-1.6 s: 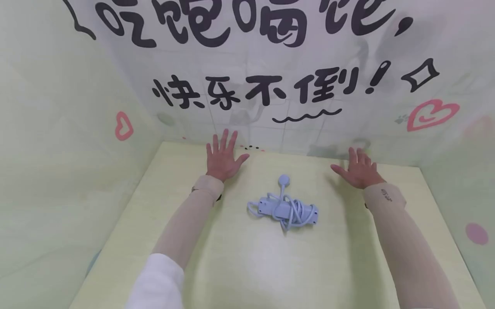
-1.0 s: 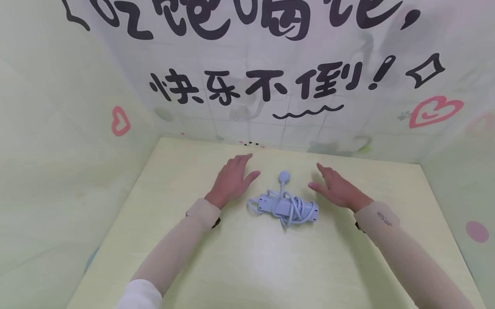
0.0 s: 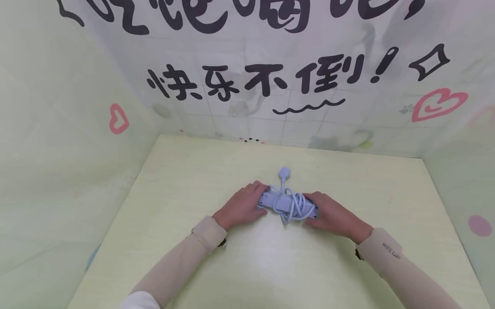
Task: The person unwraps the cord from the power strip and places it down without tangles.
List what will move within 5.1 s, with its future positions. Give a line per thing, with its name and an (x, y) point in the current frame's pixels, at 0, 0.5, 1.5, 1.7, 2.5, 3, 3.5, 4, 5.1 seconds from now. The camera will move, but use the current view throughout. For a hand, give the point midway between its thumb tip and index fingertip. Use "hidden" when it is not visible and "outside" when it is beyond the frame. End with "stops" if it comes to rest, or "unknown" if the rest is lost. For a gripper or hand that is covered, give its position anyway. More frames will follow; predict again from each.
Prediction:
pale blue power strip with cord: (288, 204) (289, 203) (287, 206) (287, 205) (282, 190) (271, 167) (271, 167) (280, 183) (276, 166)
left hand: (261, 199) (263, 196) (261, 193) (261, 195) (255, 183) (245, 170) (246, 171) (253, 181) (251, 167)
right hand: (296, 210) (297, 208) (275, 185) (274, 189) (288, 185) (293, 190) (296, 200) (304, 145) (320, 176)

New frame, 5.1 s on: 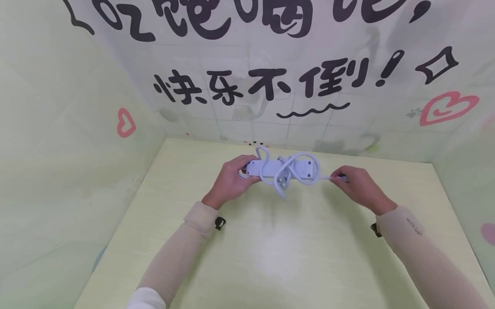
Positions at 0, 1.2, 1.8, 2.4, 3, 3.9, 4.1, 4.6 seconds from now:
pale blue power strip with cord: (280, 169) (272, 158) (273, 159) (273, 161) (272, 161) (273, 171) (278, 178) (279, 170)
right hand: (324, 180) (340, 193) (350, 191) (310, 181) (271, 181) (283, 171) (291, 156) (303, 171)

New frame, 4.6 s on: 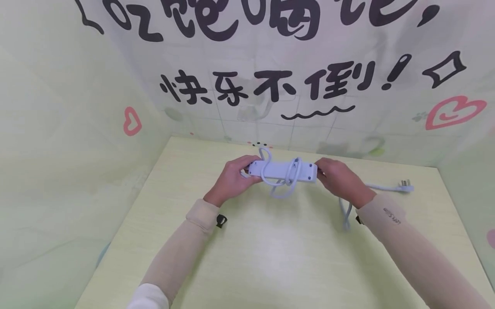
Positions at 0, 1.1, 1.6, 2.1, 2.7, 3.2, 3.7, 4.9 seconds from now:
pale blue power strip with cord: (282, 171) (280, 173) (279, 172) (271, 163) (277, 163) (281, 164) (281, 165) (280, 175)
left hand: (257, 171) (255, 174) (253, 173) (247, 166) (251, 167) (254, 168) (255, 168) (254, 175)
right hand: (306, 173) (318, 150) (329, 158) (343, 182) (328, 193) (298, 182) (283, 186) (313, 157)

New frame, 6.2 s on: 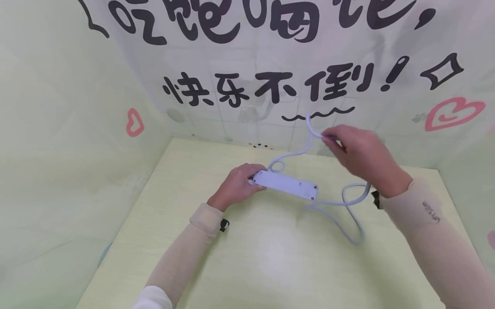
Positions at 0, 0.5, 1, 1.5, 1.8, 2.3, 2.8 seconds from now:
pale blue power strip with cord: (285, 185) (254, 146) (249, 155) (244, 164) (244, 165) stops
left hand: (259, 179) (237, 157) (230, 164) (223, 171) stops
right hand: (315, 142) (341, 167) (343, 188) (344, 197) (346, 196) (349, 201) (342, 200)

